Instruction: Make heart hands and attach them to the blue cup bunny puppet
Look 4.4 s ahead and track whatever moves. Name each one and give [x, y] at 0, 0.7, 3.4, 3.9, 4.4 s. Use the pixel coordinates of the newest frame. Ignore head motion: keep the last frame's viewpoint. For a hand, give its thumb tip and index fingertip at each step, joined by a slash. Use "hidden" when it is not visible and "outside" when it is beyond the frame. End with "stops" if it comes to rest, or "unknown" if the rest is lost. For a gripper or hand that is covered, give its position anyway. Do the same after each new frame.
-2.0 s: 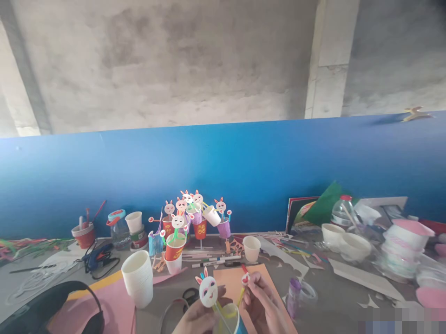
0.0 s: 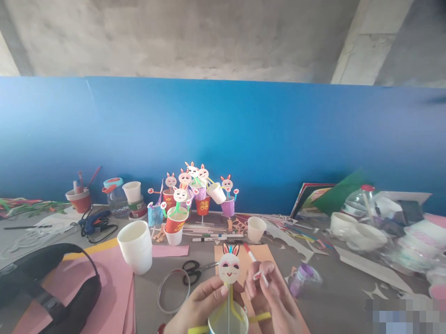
blue cup bunny puppet: [229, 308] [234, 318] [225, 280] [222, 287] [221, 287]
white paper circle with red heart: [262, 276] [274, 279] hidden hidden [235, 280]
left hand: [228, 288]/[242, 286] [235, 294]/[248, 307] [243, 288]/[233, 283] [240, 283]/[228, 279] [236, 281]/[227, 276]
right hand: [264, 276]/[261, 284] [275, 279]/[273, 290] unknown

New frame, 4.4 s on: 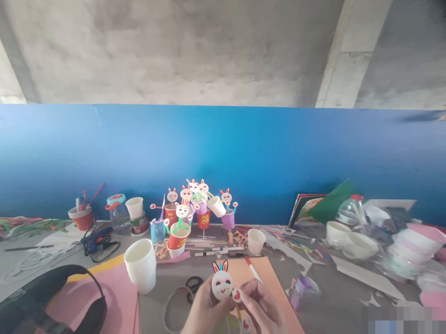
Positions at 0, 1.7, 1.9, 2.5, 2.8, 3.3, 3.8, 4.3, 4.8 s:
blue cup bunny puppet: [224, 302] [225, 301] [225, 301] [227, 302] [227, 302] [228, 303] [230, 310] stops

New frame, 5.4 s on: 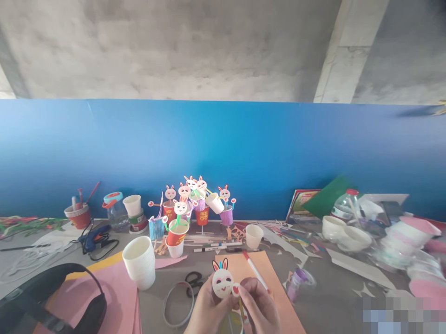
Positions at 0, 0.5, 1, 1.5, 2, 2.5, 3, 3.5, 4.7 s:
blue cup bunny puppet: [229, 306] [229, 306] [228, 307] [229, 307] [231, 311] [231, 312] [230, 315] stops
left hand: [239, 293]/[231, 284] [242, 297]/[232, 287] [242, 297]/[231, 288] [239, 295]/[231, 289] [235, 293]/[233, 284] [233, 292]/[232, 282] [232, 287]/[229, 286] stops

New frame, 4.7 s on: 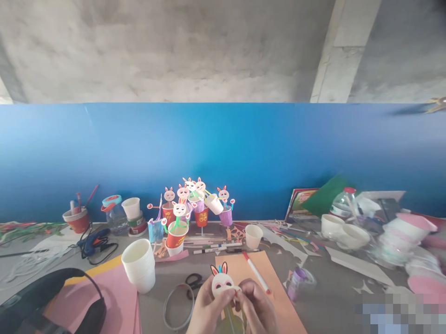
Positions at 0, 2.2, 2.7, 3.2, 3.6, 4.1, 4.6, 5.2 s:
blue cup bunny puppet: [230, 317] [230, 316] [229, 312] [229, 312] [228, 313] [231, 312] [233, 313] [229, 307]
white paper circle with red heart: [236, 291] [236, 290] [236, 288] [236, 287] [233, 289] [236, 284] [238, 286] [235, 278]
left hand: [234, 288]/[231, 289] [236, 286]/[232, 292] [229, 285]/[231, 282] [228, 285]/[228, 279] [228, 283]/[227, 283] [230, 288]/[229, 275] [233, 290]/[232, 276] [228, 283]/[231, 272]

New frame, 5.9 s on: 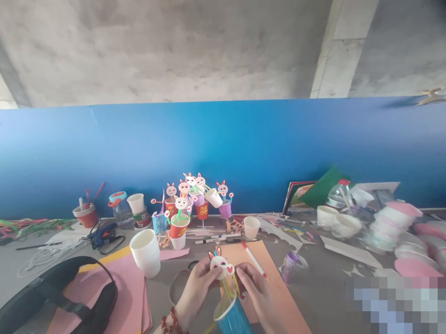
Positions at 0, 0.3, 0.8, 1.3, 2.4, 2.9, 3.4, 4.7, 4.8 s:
blue cup bunny puppet: [228, 301] [223, 304] [224, 302] [226, 299] [228, 293] [228, 293] [228, 306] [280, 283] [280, 283]
white paper circle with red heart: hidden [243, 296] [244, 296] [249, 278] [252, 285] hidden hidden hidden hidden
thin roll of white tape: [181, 288] [181, 288] [181, 288] [181, 288] [183, 279] [182, 276] [227, 263] stops
left hand: [224, 266]/[226, 262] [222, 272]/[222, 268] [217, 271]/[221, 267] [217, 271]/[223, 267] [193, 273]/[197, 270] [184, 287]/[189, 289] [226, 267]/[230, 276] [229, 277]/[240, 271] [229, 275]/[238, 276]
right hand: [239, 267]/[235, 279] [246, 287]/[243, 288] [256, 303]/[245, 298] [251, 281]/[248, 284] [253, 283]/[253, 288] [257, 294]/[254, 299] [237, 292]/[232, 276] [239, 267]/[239, 271] [237, 265]/[240, 274]

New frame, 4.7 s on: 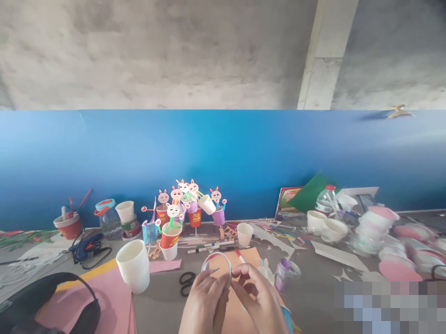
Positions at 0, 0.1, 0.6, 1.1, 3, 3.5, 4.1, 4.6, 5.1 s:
blue cup bunny puppet: [273, 293] [273, 293] [273, 293] [273, 293] hidden hidden [239, 281] stops
thin roll of white tape: [217, 272] [218, 273] [219, 272] [221, 275] [186, 283] stops
left hand: [222, 288]/[233, 281] [222, 286]/[231, 287] [221, 281]/[227, 289] [219, 281]/[228, 286] [241, 313]/[246, 303] [220, 304]/[225, 294] [228, 293]/[228, 298] [223, 288]/[221, 294] [226, 297]/[228, 305]
right hand: [232, 277]/[232, 281] [230, 275]/[233, 284] [230, 275]/[232, 282] [232, 277]/[238, 291] unknown

